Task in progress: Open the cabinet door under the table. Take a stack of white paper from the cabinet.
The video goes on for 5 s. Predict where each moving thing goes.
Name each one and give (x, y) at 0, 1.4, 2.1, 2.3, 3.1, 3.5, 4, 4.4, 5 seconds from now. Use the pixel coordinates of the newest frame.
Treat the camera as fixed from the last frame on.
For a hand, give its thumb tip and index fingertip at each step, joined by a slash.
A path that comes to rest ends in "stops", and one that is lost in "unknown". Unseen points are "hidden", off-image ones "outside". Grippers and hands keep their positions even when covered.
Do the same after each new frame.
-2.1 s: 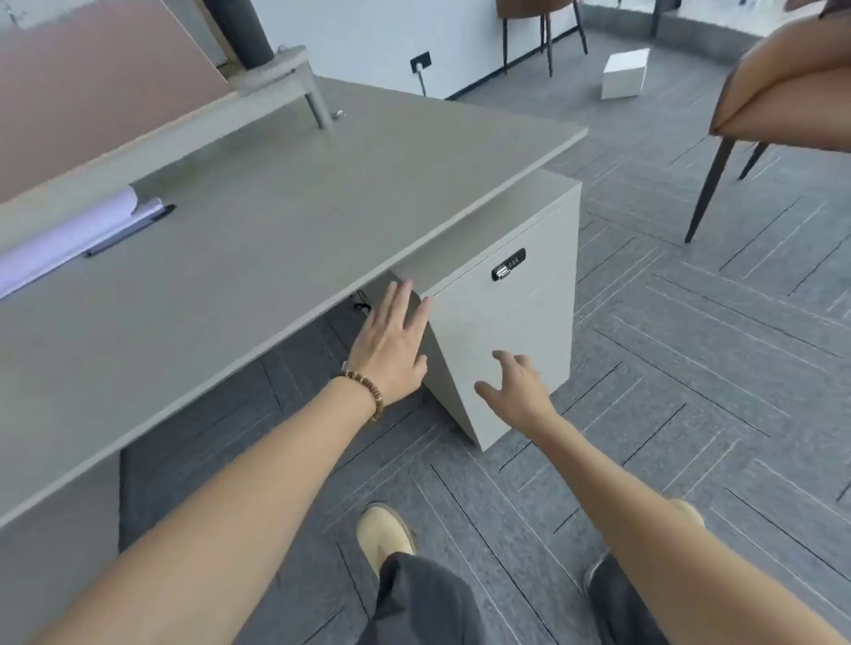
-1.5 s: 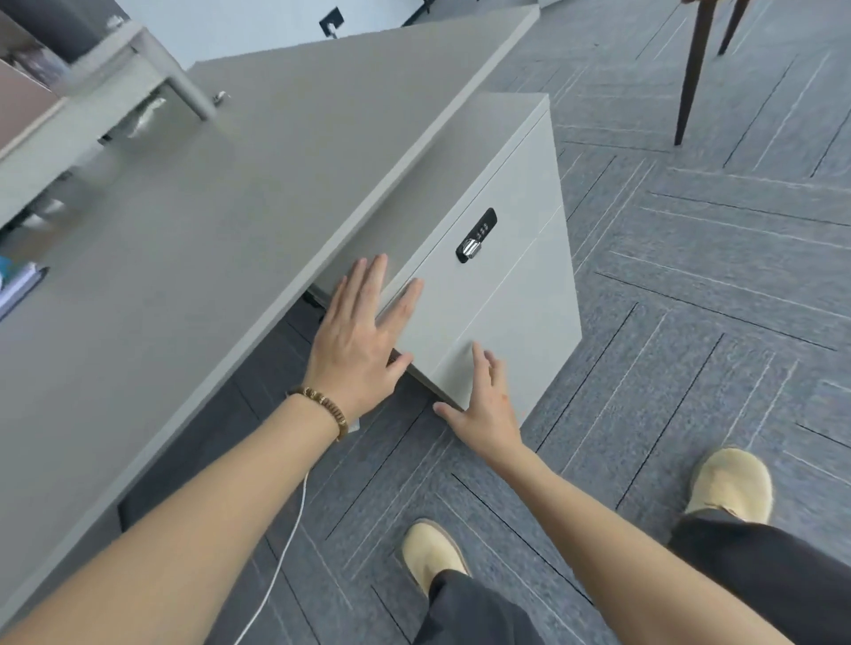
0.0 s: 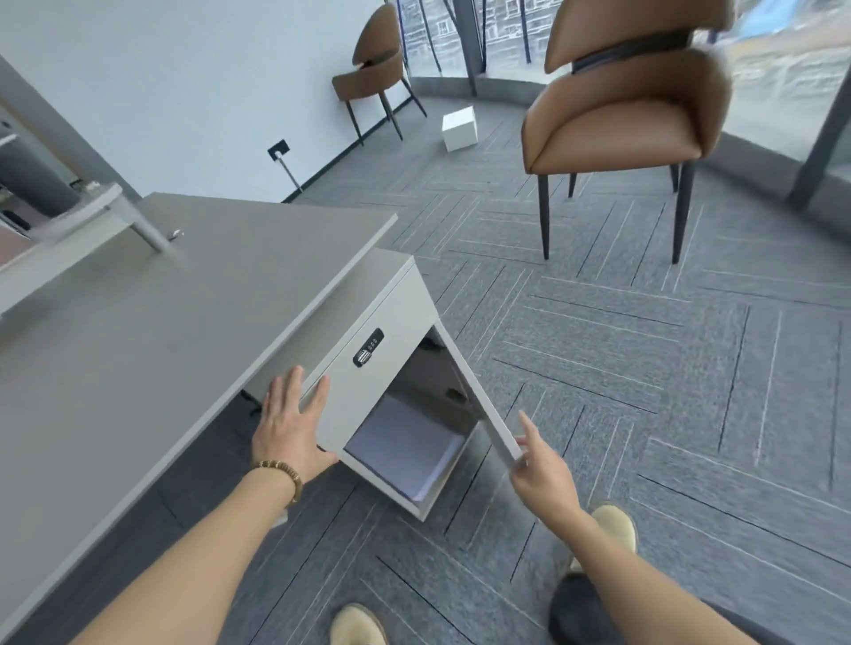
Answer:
light gray cabinet door: (476, 402) (524, 374) stops
stack of white paper: (406, 443) (406, 443) (406, 443) (406, 443) (413, 440) (434, 454) (436, 457) (438, 456) (474, 473)
left hand: (345, 449)/(322, 370) (412, 454)/(386, 423) (427, 462)/(392, 457) (434, 465)/(394, 464) (443, 463)/(404, 471) (460, 487)/(422, 496) (447, 482)/(428, 493) (438, 488)/(423, 487) (469, 518)/(449, 512)
right hand: (519, 465)/(520, 413) (473, 391)/(474, 380) (445, 436)/(451, 419) (447, 454)/(456, 433) (455, 446)/(458, 434) (485, 464)/(483, 449) (463, 458)/(470, 450) (468, 460)/(466, 448) (516, 477)/(510, 458)

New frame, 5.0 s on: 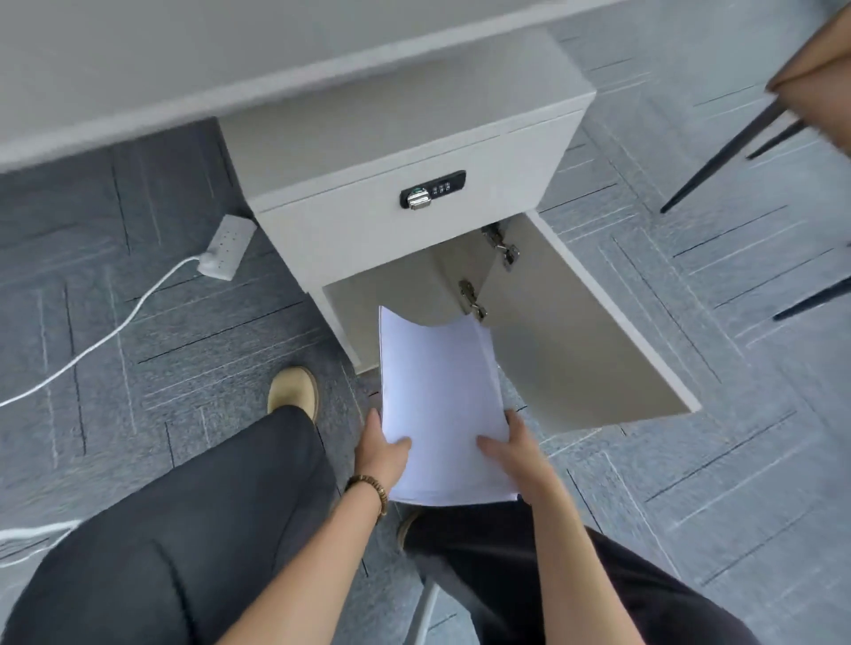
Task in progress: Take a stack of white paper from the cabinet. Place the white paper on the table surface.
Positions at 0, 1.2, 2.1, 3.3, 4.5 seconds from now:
stack of white paper: (443, 410) hidden outside outside outside

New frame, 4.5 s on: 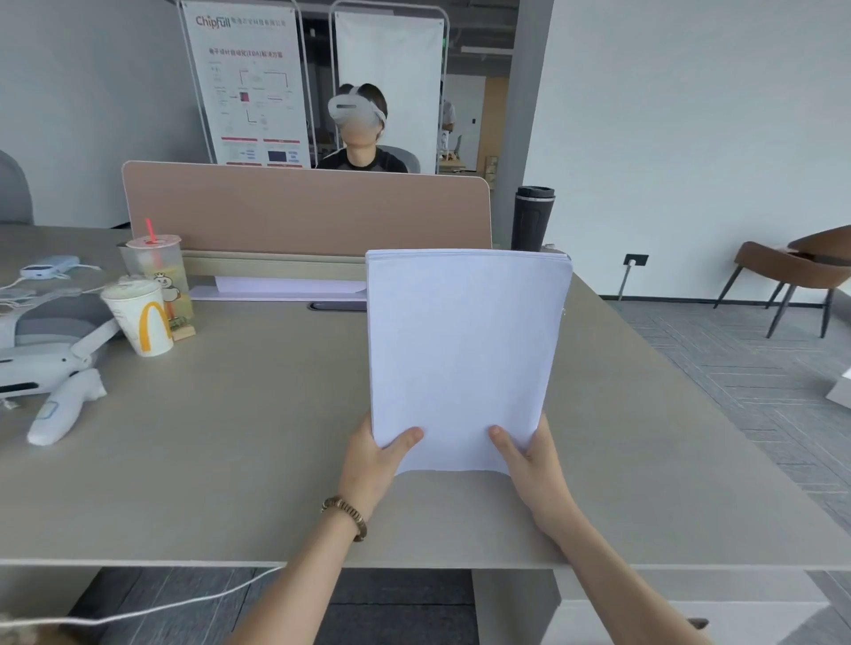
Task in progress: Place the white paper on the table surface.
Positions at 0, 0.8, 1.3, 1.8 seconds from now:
stack of white paper: (463, 359) (583, 367) (594, 363) (595, 356)
left hand: (422, 428)/(409, 404) (559, 401)/(549, 384) (583, 380)/(559, 370) (577, 370)/(559, 366)
right hand: (493, 426)/(509, 397) (627, 398)/(640, 375) (633, 385)/(658, 345) (627, 376)/(643, 353)

